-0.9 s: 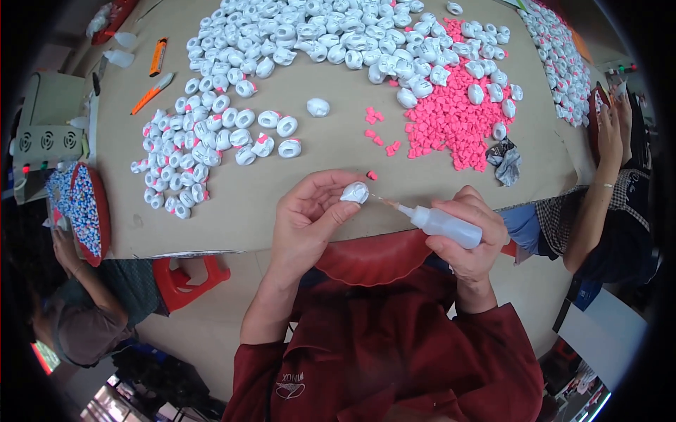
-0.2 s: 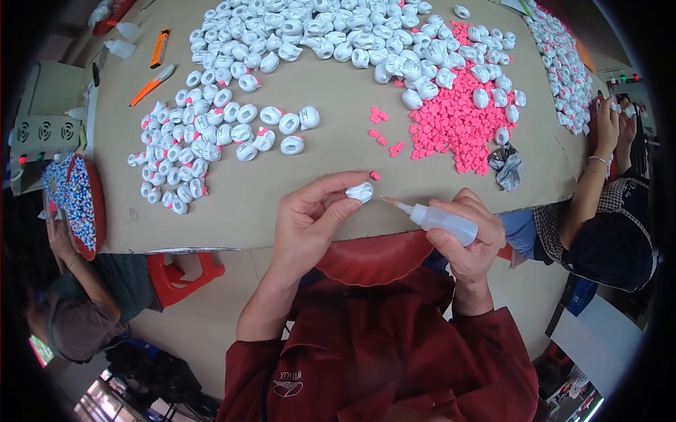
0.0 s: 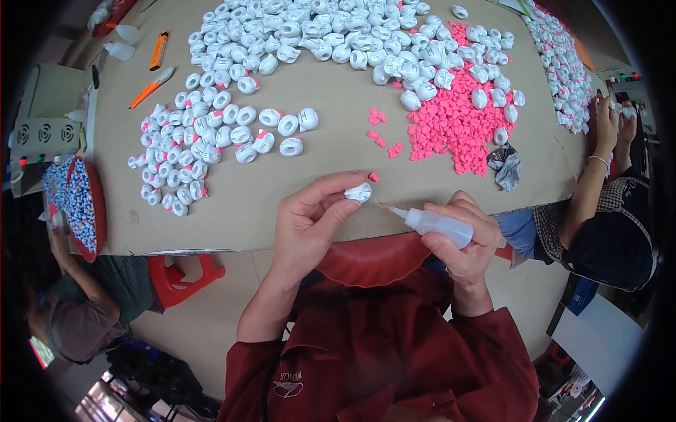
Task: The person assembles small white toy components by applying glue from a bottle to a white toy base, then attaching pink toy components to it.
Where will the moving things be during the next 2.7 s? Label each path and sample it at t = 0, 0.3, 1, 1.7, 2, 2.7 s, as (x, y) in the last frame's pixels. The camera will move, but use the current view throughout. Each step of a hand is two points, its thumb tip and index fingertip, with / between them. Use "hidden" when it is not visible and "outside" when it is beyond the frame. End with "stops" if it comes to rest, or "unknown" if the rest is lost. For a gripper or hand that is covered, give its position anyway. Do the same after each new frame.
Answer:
white toy base: (359, 193) (355, 203) (368, 224) (388, 225) (386, 226) (340, 187)
translucent glue bottle: (439, 226) (449, 210) (401, 185) stops
left hand: (353, 203)/(359, 175) (352, 216)/(355, 187) (364, 237)/(367, 209) (380, 238)/(386, 215) (383, 240)/(390, 216) (347, 205)/(343, 187)
right hand: (420, 237)/(432, 206) (428, 224)/(440, 192) (438, 170)/(436, 156) (408, 232)/(420, 219) (400, 231)/(405, 222) (403, 221)/(422, 207)

